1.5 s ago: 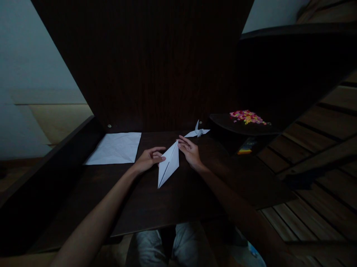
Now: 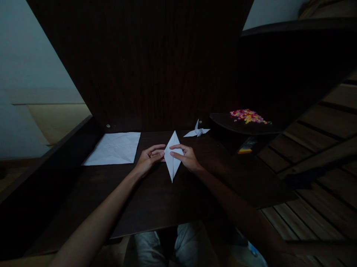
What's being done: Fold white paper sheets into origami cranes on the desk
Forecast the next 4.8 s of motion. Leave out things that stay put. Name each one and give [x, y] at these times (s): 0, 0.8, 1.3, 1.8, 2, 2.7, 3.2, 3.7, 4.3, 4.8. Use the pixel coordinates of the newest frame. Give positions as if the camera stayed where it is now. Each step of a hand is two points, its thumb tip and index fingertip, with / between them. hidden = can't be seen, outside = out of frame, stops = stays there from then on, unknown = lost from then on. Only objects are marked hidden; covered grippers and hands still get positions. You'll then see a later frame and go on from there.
partly folded white origami paper: [173, 156] [172, 158] [171, 155] [172, 153] [172, 153] [168, 155] [165, 154] [166, 156] [168, 158] [169, 161]
left hand: [165, 153]/[165, 146] [170, 159]/[164, 149] [171, 160]/[169, 147] [171, 162]/[169, 144] [171, 163]/[170, 143] [169, 157]/[168, 148] [167, 155]/[164, 147] [168, 155]/[168, 150] [170, 157]/[158, 137] [172, 160]/[163, 140]
right hand: [171, 153]/[170, 149] [169, 153]/[169, 151] [171, 151]/[177, 142] [170, 153]/[177, 144] [170, 153]/[177, 143] [173, 149]/[172, 145] [174, 149]/[172, 146] [171, 152]/[171, 147] [169, 153]/[174, 157] [173, 149]/[174, 153]

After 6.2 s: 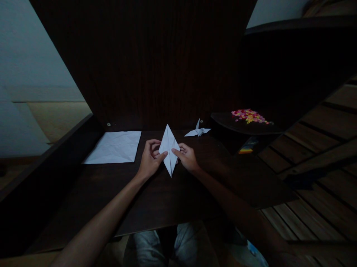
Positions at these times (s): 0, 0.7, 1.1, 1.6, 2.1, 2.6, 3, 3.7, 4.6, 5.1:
left hand: [168, 153]/[161, 143] [167, 151]/[164, 147] [169, 153]/[170, 152] [173, 157]/[174, 151] [166, 151]/[167, 147] [163, 149]/[162, 144] [166, 150]/[163, 146] [170, 152]/[169, 147] [168, 151]/[165, 145] [170, 154]/[168, 146]
right hand: [172, 150]/[175, 151] [173, 151]/[176, 155] [173, 151]/[175, 157] [175, 151]/[172, 156] [173, 151]/[171, 151] [174, 149]/[175, 144] [173, 149]/[175, 146] [172, 151]/[179, 141] [173, 150]/[182, 142] [175, 148]/[181, 143]

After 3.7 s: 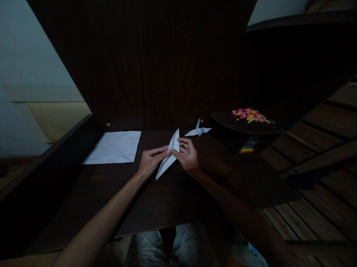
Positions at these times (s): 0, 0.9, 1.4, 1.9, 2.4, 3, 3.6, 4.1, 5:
left hand: [170, 152]/[169, 147] [168, 151]/[165, 145] [170, 154]/[168, 146] [173, 160]/[168, 144] [172, 158]/[166, 143] [171, 155]/[166, 144] [169, 152]/[171, 151] [171, 154]/[166, 149] [168, 152]/[163, 149]
right hand: [172, 151]/[179, 141] [173, 150]/[182, 142] [175, 148]/[181, 143] [176, 147]/[181, 143] [181, 144]/[178, 144] [177, 147]/[175, 150] [171, 152]/[173, 156] [174, 147]/[177, 150] [172, 153]/[171, 154]

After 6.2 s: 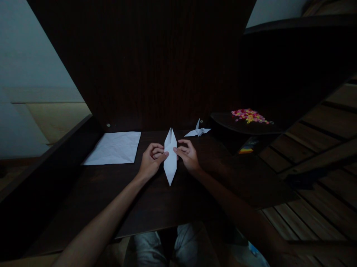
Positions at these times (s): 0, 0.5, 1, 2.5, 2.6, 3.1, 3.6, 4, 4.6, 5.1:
partly folded white origami paper: [170, 156] [170, 157] [170, 154] [171, 154] [171, 154] [170, 154] [170, 156] [170, 156] [169, 148] [170, 148]
left hand: [170, 154]/[163, 149] [169, 153]/[167, 151] [165, 155]/[167, 148] [168, 151]/[166, 147] [168, 151]/[166, 147] [167, 151]/[164, 149] [168, 153]/[166, 148] [169, 155]/[167, 146] [168, 155]/[168, 144] [167, 157]/[172, 150]
right hand: [174, 149]/[178, 143] [173, 152]/[174, 151] [175, 150]/[173, 149] [174, 151]/[174, 150] [174, 151]/[174, 150] [173, 151]/[177, 146] [173, 152]/[172, 147] [172, 153]/[171, 146] [173, 154]/[170, 146] [175, 152]/[170, 151]

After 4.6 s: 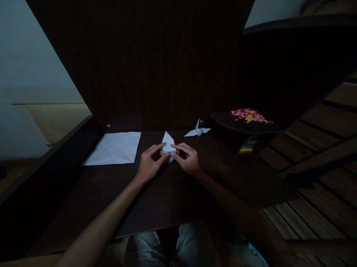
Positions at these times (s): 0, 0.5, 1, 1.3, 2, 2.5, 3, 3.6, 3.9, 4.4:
partly folded white origami paper: [168, 148] [170, 148] [170, 152] [167, 148] [167, 152] [169, 149] [171, 155] [169, 162] [170, 165] [172, 165]
left hand: [168, 155]/[167, 143] [167, 157]/[172, 150] [168, 157]/[172, 153] [163, 148]/[162, 147] [168, 151]/[167, 152] [168, 153]/[167, 146] [169, 154]/[169, 149] [170, 154]/[171, 151] [172, 155]/[173, 152] [174, 159]/[172, 156]
right hand: [173, 154]/[170, 146] [175, 152]/[170, 151] [172, 156]/[168, 152] [173, 151]/[176, 140] [177, 146]/[178, 143] [175, 148]/[174, 151] [173, 150]/[171, 152] [171, 152]/[169, 155] stops

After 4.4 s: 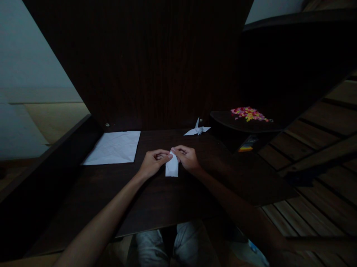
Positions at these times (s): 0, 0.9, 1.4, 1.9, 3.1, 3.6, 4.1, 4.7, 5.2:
partly folded white origami paper: [172, 164] [170, 158] [163, 154] [165, 155] [167, 148] [167, 150] [169, 147] [167, 151] [167, 151]
left hand: [173, 158]/[172, 155] [170, 153]/[167, 151] [161, 145]/[159, 152] [160, 144]/[158, 149] [168, 151]/[164, 149] [165, 151]/[163, 152] [166, 150]/[166, 150] [163, 151]/[163, 152] [163, 150]/[162, 151]

